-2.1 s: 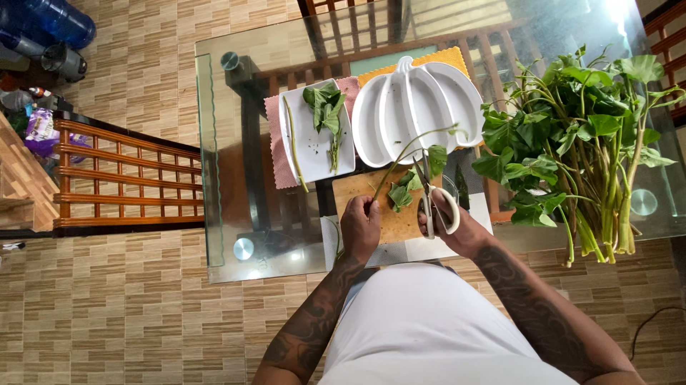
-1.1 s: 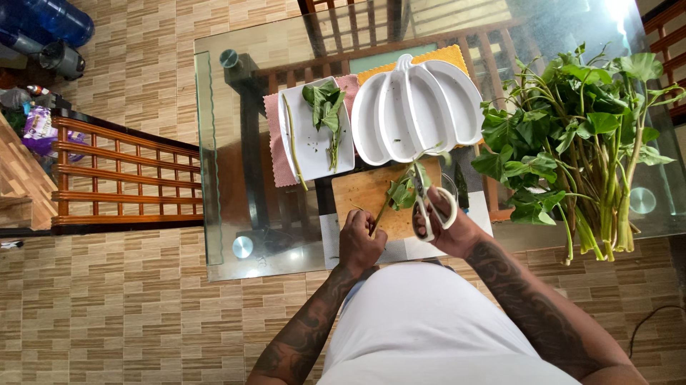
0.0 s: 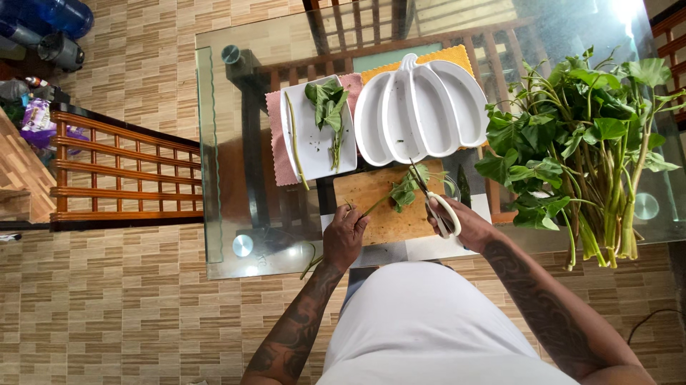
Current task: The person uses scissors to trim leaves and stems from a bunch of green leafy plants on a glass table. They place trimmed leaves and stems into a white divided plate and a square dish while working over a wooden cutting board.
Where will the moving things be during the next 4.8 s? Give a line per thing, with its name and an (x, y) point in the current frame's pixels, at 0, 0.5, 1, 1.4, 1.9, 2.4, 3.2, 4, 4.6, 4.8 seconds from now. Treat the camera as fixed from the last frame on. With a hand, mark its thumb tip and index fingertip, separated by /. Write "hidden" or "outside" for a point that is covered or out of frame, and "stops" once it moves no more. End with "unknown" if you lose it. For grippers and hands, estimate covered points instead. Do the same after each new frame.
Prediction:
white-handled scissors: (434, 203) (433, 209) (464, 195) (462, 196) (462, 196) (462, 196) (462, 196) (462, 196) (458, 190) (459, 192)
long thin green stem: (362, 216) (355, 214) (363, 195) (371, 192) (357, 192) (345, 190) (327, 184) (329, 171) (382, 154) (381, 154)
handful of cut green leaves: (407, 187) (407, 187) (407, 187) (407, 187) (394, 184) (299, 88) (303, 100) (319, 114) stops
left hand: (368, 218)/(360, 216) (359, 218)/(353, 222) (366, 191)/(365, 200) (373, 182)/(379, 194) (356, 183)/(362, 190) (344, 189)/(352, 197) (325, 182)/(336, 188) (329, 171)/(338, 171) (385, 156)/(385, 151) (380, 152)/(381, 145)
right hand: (434, 203)/(433, 212) (429, 214)/(431, 222) (456, 214)/(473, 199) (423, 206)/(417, 171) (405, 185)/(396, 181) (317, 101)/(309, 103) (315, 92)/(310, 93) (368, 154)/(369, 145) (457, 209)/(476, 195) (464, 208)/(471, 203)

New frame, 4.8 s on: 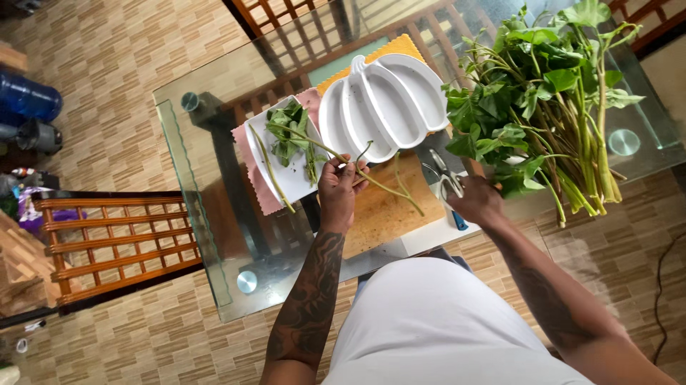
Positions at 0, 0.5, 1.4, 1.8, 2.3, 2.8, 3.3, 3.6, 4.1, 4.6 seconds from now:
white-handled scissors: (446, 179) (421, 217) (419, 224) (419, 223) (411, 216) (415, 216) (422, 200) (428, 179) (415, 199) (419, 203)
long thin green stem: (352, 167) (343, 167) (354, 178) (360, 182) (378, 186) (380, 183) (369, 184) (367, 197) (370, 214) (362, 230)
left hand: (349, 165)/(350, 158) (347, 170)/(347, 163) (361, 183)/(362, 181) (365, 185)/(361, 184) (381, 189)/(377, 187) (380, 181)/(377, 182) (371, 180)/(369, 179) (370, 196)/(370, 194) (375, 213)/(375, 213) (365, 231)/(364, 233)
right hand: (452, 197)/(458, 189) (418, 239)/(433, 223) (412, 230)/(427, 241) (414, 233)/(426, 239) (404, 220)/(417, 233) (409, 211)/(417, 230) (419, 223)/(440, 212) (426, 204)/(445, 174) (420, 222)/(434, 199) (422, 226)/(435, 207)

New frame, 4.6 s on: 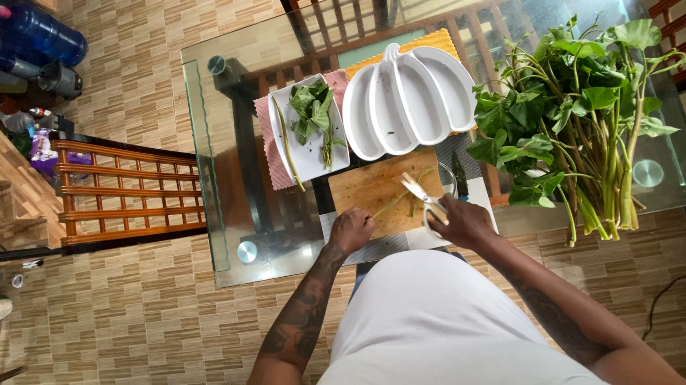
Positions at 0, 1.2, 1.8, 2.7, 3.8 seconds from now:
white-handled scissors: (427, 201) (475, 176) stops
long thin green stem: (367, 220) (344, 207) (344, 207) (344, 207) (334, 219)
small bundle of thin green stalk cuttings: (413, 197) (420, 152) (405, 169) (395, 178) (324, 144)
left hand: (370, 220)/(369, 222) (419, 184)/(411, 175) (397, 188)/(395, 193) (397, 185)/(395, 186) (324, 228)/(323, 220)
right hand: (428, 222)/(443, 205) (419, 140)/(418, 138) (425, 173)/(429, 180) (431, 200)/(427, 201) (425, 204)/(422, 203)

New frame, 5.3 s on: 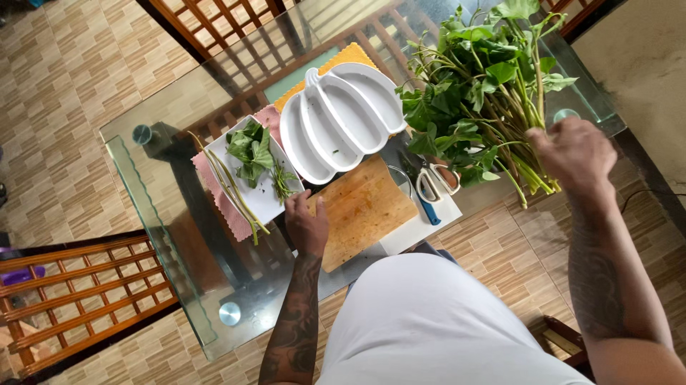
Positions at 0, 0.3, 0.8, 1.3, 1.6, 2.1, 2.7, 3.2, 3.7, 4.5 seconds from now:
white-handled scissors: (430, 176) (430, 176) (430, 176) (430, 176) (430, 176) (430, 176) (435, 182) (397, 236) (395, 229) (400, 234)
long brownish-green leafy stem: (537, 75) (548, 67) (483, 80) (332, 177) (323, 198) (284, 218) (278, 221) (289, 211) (325, 210) (333, 208)
left hand: (320, 198)/(307, 191) (328, 201)/(316, 194) (361, 195)/(351, 185) (351, 188)/(351, 181) (348, 204)/(338, 208) (322, 219)/(301, 230) (317, 225)/(297, 235) (324, 212)/(305, 223) (352, 226)/(338, 229) (337, 214)/(344, 222)
right hand: (538, 135)/(556, 136) (572, 116)/(576, 126) (482, 134)/(474, 133) (367, 197)/(367, 190) (348, 186)/(349, 185) (376, 185)/(374, 187) (436, 199)/(450, 183) (405, 259)/(402, 246) (399, 228)/(396, 244) (395, 235)/(403, 246)

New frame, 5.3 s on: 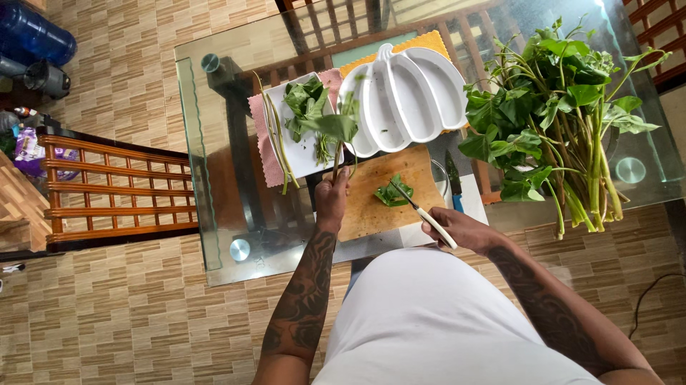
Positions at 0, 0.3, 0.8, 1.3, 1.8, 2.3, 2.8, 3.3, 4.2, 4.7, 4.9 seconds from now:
white-handled scissors: (422, 215) (419, 217) (419, 210) (421, 212) (423, 215) (426, 212) (420, 212) (423, 206) (428, 205) (423, 196) (423, 199)
long brownish-green leafy stem: (336, 171) (336, 172) (352, 174) (363, 182) (357, 193) (341, 182) (348, 188) (362, 188) (353, 198) (358, 208) (358, 210)
left hand: (345, 171)/(348, 182) (360, 172)/(345, 192) (377, 184)/(358, 198) (386, 194)/(361, 207) (365, 185)/(365, 191) (340, 170)/(335, 149) (357, 181)/(366, 165) (369, 195)/(383, 180) (363, 179)/(356, 195) (376, 188)/(367, 203) (378, 190)/(370, 206)
right hand: (421, 226)/(432, 233) (418, 228)/(415, 230) (424, 208)/(413, 224) (423, 209)/(420, 228) (419, 213)/(425, 232) (420, 213)/(429, 226) (420, 218)/(417, 226) (430, 205)/(423, 217) (440, 195)/(420, 226) (437, 175)/(411, 209) (433, 180)/(412, 208)

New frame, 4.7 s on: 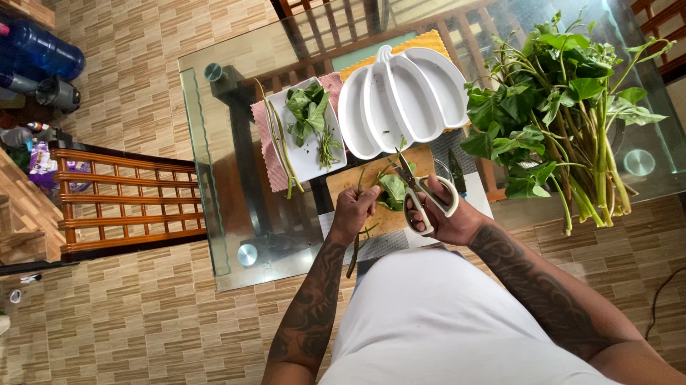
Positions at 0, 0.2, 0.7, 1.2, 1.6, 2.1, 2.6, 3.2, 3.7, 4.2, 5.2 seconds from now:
white-handled scissors: (421, 194) (422, 197) (422, 207) (418, 207) (413, 206) (415, 218) (418, 217) (444, 175) stops
long brownish-green leafy stem: (358, 209) (359, 210) (359, 215) (346, 220) (349, 226) (342, 234) (341, 235) (351, 204) (343, 193) (347, 192) hidden
pile of cut green leaves: (392, 192) (392, 192) (392, 192) (392, 192) (392, 192) (392, 192) (392, 192) (392, 192) (392, 192) (392, 192) (373, 158)
left hand: (376, 188)/(367, 203) (377, 189)/(370, 206) (379, 193)/(370, 209) (384, 201)/(370, 208) (389, 208)/(374, 214) (387, 211)/(375, 215) (388, 211)/(375, 214) (356, 183)/(345, 160) (361, 199)/(337, 176) (348, 202)/(343, 183) (366, 169)/(355, 142)
right hand: (435, 172)/(411, 207) (431, 177)/(412, 207) (424, 193)/(417, 217) (410, 224)/(432, 219) (404, 226)/(427, 211) (404, 220)/(420, 231) (409, 221)/(423, 229) (442, 190)/(456, 175) (393, 173)/(398, 171) (321, 131)/(330, 134) (378, 159)/(372, 148)

